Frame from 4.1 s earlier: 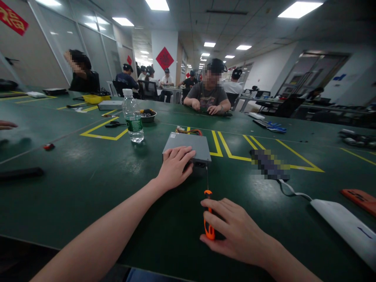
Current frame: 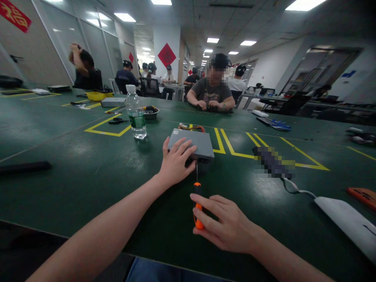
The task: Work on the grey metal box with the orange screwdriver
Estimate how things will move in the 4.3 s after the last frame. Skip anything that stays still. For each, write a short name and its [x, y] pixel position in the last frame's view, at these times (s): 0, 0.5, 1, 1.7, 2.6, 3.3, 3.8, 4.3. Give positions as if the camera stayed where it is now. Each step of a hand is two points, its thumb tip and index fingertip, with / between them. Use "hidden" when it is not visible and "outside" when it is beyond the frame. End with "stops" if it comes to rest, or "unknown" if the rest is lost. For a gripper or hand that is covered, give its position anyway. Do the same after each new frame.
right hand: [198, 230]/[194, 215] [196, 229]/[197, 217] [194, 228]/[195, 214] [193, 232]/[185, 211] [191, 228]/[188, 212] [192, 228]/[188, 212] [192, 226]/[192, 211] [191, 231]/[193, 212]

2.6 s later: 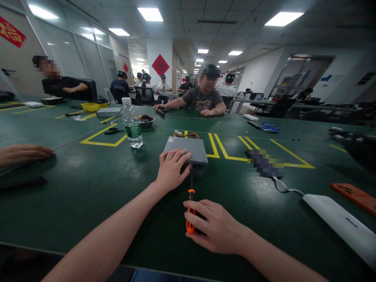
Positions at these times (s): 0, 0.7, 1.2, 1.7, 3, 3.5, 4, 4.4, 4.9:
orange and black screwdriver: [192, 201] [190, 201] [195, 199] [193, 200] [207, 201] [202, 200] [204, 202] [201, 201] [200, 201]
right hand: [189, 234]/[185, 218] [189, 233]/[184, 218] [189, 232]/[189, 216] [188, 236]/[190, 217] [207, 231]/[203, 213] [199, 234]/[195, 214] [199, 233]/[195, 214] [196, 233]/[190, 214] [195, 235]/[191, 213]

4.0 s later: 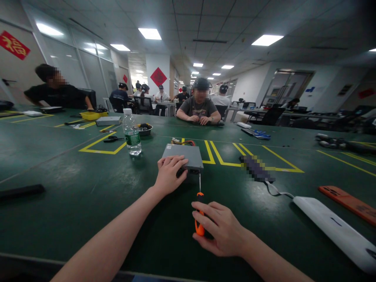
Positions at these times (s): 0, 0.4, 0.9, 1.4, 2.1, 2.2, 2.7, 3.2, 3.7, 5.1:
orange and black screwdriver: [200, 204] [197, 204] [196, 204] [196, 204] [199, 203] [201, 203] [202, 203] [205, 202] [202, 203] [207, 200]
right hand: [196, 235]/[192, 217] [193, 235]/[187, 217] [192, 238]/[188, 217] [192, 238]/[187, 217] [196, 234]/[194, 218] [197, 231]/[198, 220] [197, 232]/[199, 217] [200, 232]/[201, 213] [200, 232]/[199, 214] [209, 236]/[202, 215]

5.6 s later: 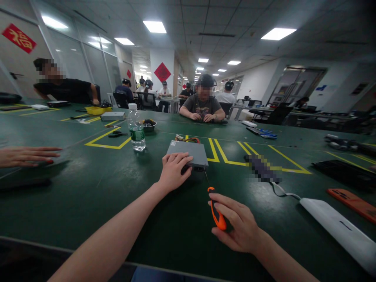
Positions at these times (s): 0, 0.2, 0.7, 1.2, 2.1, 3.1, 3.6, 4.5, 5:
orange and black screwdriver: [213, 199] [212, 198] [210, 199] [209, 199] [210, 199] [211, 199] [209, 199] [200, 200] [195, 200]
right hand: [216, 228]/[212, 208] [212, 229]/[206, 209] [209, 232]/[203, 207] [210, 229]/[204, 207] [205, 232]/[203, 209] [207, 228]/[210, 207] [208, 227]/[204, 206] [200, 229]/[197, 207] [197, 232]/[189, 212]

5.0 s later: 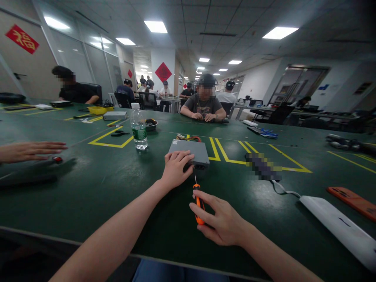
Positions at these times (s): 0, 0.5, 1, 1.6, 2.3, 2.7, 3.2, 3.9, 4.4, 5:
orange and black screwdriver: [197, 196] [196, 196] [196, 196] [195, 196] [197, 197] [198, 196] [214, 199] [216, 196] [213, 197] [213, 194]
right hand: [199, 226]/[192, 208] [197, 227]/[189, 206] [198, 228]/[190, 208] [196, 226]/[189, 211] [195, 229]/[196, 212] [196, 226]/[195, 210] [216, 226]/[209, 210] [220, 218]/[212, 202] [211, 224]/[212, 204] [217, 224]/[211, 199]

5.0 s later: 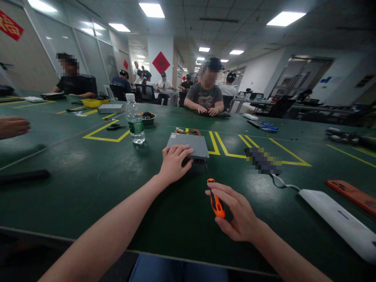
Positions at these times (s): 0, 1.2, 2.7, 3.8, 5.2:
orange and black screwdriver: [213, 190] [212, 190] [224, 188] [212, 193] [221, 188]
right hand: [217, 219]/[211, 194] [212, 217]/[206, 199] [218, 192]/[223, 192] [207, 189]/[210, 194] [219, 195]/[222, 185]

